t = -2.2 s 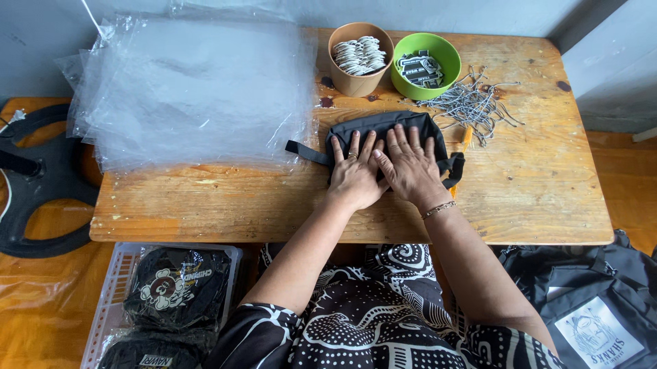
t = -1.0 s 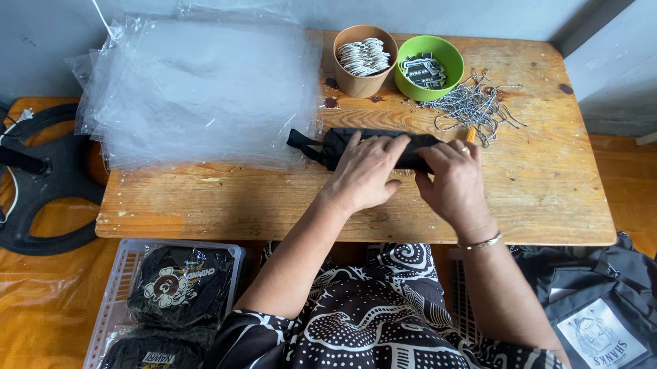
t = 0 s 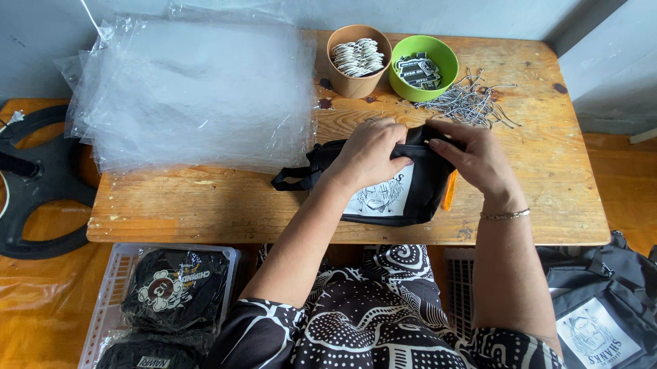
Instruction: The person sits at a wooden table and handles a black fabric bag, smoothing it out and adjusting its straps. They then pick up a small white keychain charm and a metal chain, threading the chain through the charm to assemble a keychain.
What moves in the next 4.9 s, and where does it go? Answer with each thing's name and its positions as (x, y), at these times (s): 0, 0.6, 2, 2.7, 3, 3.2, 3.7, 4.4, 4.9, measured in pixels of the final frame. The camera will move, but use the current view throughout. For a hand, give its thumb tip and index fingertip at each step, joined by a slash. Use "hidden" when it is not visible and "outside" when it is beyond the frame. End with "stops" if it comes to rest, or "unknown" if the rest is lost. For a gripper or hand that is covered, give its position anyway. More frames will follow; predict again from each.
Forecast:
black fabric pouch with white Shanks print: (380, 178) (388, 186) (380, 195) (381, 199) (378, 198) (377, 190) (382, 191) (386, 181) (382, 192)
left hand: (408, 159)/(400, 147) (417, 161)/(404, 151) (403, 157)/(388, 152) (390, 165)/(376, 164) (390, 163)/(380, 158) (393, 157)/(386, 145) (397, 159)/(396, 150) (394, 150)/(391, 136) (395, 154)/(387, 148)
right hand: (427, 144)/(427, 123) (417, 133)/(415, 107) (401, 168)/(407, 157) (400, 167)/(404, 166) (402, 173)/(404, 166) (396, 166)/(400, 161) (402, 170)/(407, 163) (399, 155)/(401, 139) (395, 170)/(400, 164)

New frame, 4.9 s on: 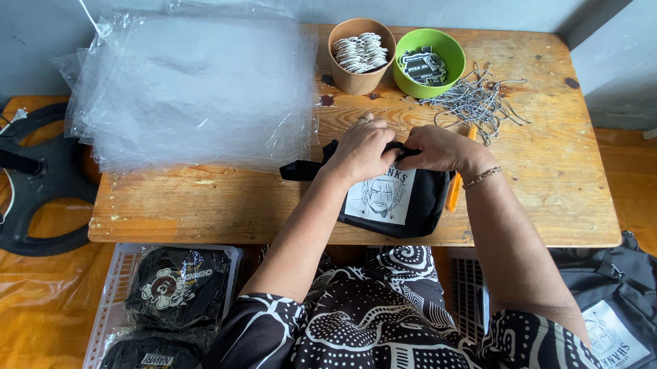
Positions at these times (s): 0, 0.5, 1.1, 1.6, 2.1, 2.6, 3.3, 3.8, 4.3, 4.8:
black fabric pouch with white Shanks print: (385, 192) (389, 178) (398, 158) (389, 171) (381, 176) (380, 171) stops
left hand: (399, 153)/(391, 147) (395, 133)/(401, 107) (377, 122)/(374, 149) (370, 133)/(367, 130) (355, 129)/(360, 132) (346, 109)/(365, 122) (348, 141)/(325, 129) (372, 161)/(360, 129) (380, 162)/(364, 131) (382, 165)/(363, 130)
right hand: (398, 169)/(403, 162) (396, 154)/(399, 137) (426, 146)/(430, 132) (379, 135)/(387, 121) (373, 143)/(372, 130) (369, 139)/(371, 126) (365, 139)/(369, 128) (362, 142)/(372, 124) (379, 174)/(400, 142) (377, 175)/(408, 146)

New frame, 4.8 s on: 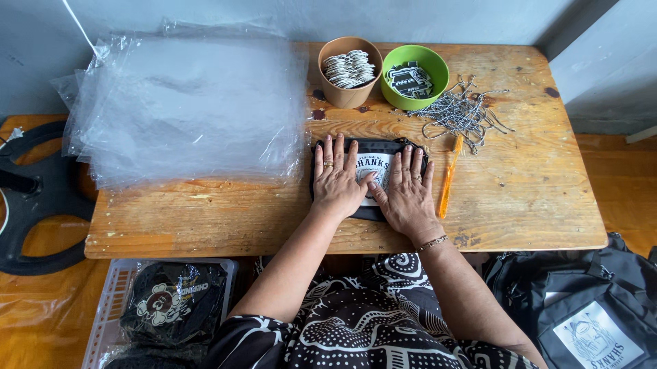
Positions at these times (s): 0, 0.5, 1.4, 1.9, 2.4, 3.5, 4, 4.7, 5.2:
right hand: (369, 185)/(398, 156) (355, 173)/(382, 140) (333, 186)/(360, 148) (368, 180)/(391, 150) (339, 176)/(355, 148) (371, 174)/(394, 152) (358, 188)/(380, 159) (365, 182)/(393, 156) (367, 180)/(395, 156)

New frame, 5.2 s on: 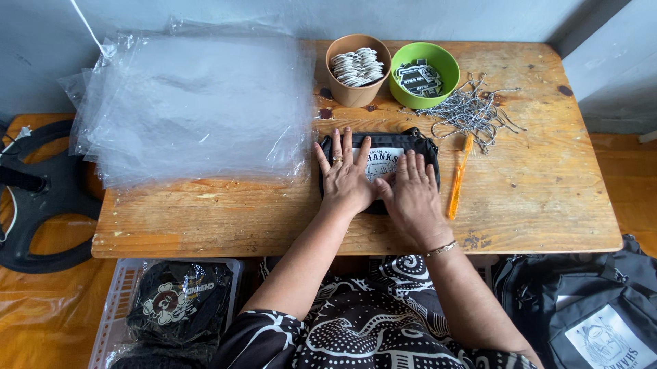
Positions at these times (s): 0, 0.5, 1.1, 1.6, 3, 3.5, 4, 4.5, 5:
left hand: (383, 179)/(368, 137) (390, 176)/(367, 138) (389, 175)/(367, 139) (390, 172)/(366, 139) (413, 152)/(403, 129) (400, 163)/(390, 133) (386, 174)/(381, 134) (391, 167)/(372, 133) (398, 175)/(373, 134)
right hand: (375, 181)/(402, 156) (378, 188)/(403, 164) (387, 184)/(416, 164) (386, 185)/(407, 162) (397, 186)/(403, 157) (385, 188)/(402, 156) (349, 162)/(365, 134) (381, 161)/(393, 144) (405, 132)/(416, 131)

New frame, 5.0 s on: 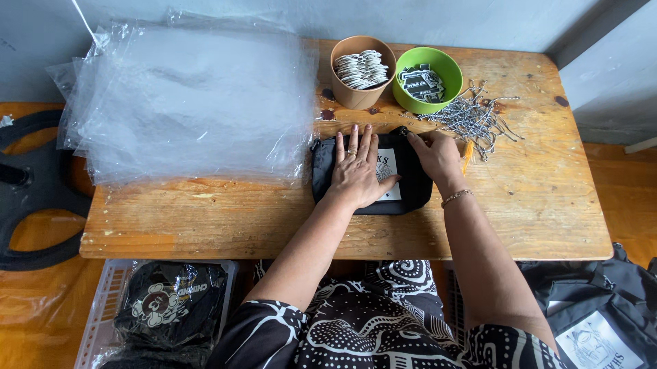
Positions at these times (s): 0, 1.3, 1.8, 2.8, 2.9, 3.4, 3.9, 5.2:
white and brown flower-shaped charm: hidden hidden hidden hidden hidden (382, 62) (381, 45) (386, 154)
left hand: (400, 178)/(375, 136) (386, 167)/(384, 137) (386, 168)/(384, 138) (385, 167)/(383, 138) (385, 167)/(383, 138) (385, 166)/(383, 138) (386, 166)/(383, 137) (389, 148)/(385, 142)
right hand: (406, 134)/(416, 134) (381, 189)/(388, 167) (395, 137)/(399, 136) (384, 77)/(369, 65) (380, 75)/(371, 64) (379, 68)/(374, 69) (401, 36)/(402, 32) (397, 167)/(396, 160)

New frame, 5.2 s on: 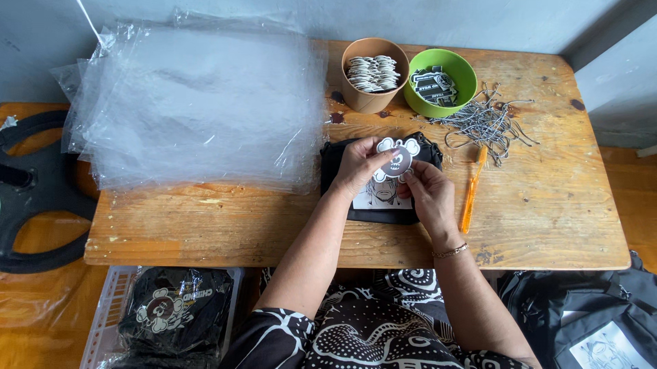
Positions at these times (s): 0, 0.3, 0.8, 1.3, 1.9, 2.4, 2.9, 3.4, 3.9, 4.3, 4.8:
white and brown flower-shaped charm: (395, 160) (388, 167) (390, 177) (390, 175) (391, 177) (392, 179) (390, 180) (390, 181) (396, 166) (399, 169) (403, 169)
thin metal chain: hidden hidden (450, 140) (454, 136) (415, 144) (414, 143) (434, 148) stops
left hand: (399, 154)/(396, 148) (393, 155)/(391, 151) (394, 161)/(393, 160) (393, 159)/(393, 156) (401, 161)/(402, 160) (408, 171)/(403, 164) (400, 167)/(399, 167) (400, 168)/(401, 164) (394, 158)/(398, 145) (398, 163)/(407, 148) (401, 166)/(404, 151)
right hand: (406, 173)/(405, 165) (400, 179)/(399, 173) (446, 156)/(444, 150) (448, 144)/(453, 145) (407, 164)/(407, 154) (400, 147)/(405, 146) (425, 178)/(427, 164) (408, 166)/(406, 161) (413, 165)/(415, 171) (403, 164)/(406, 166) (407, 166)/(408, 167)

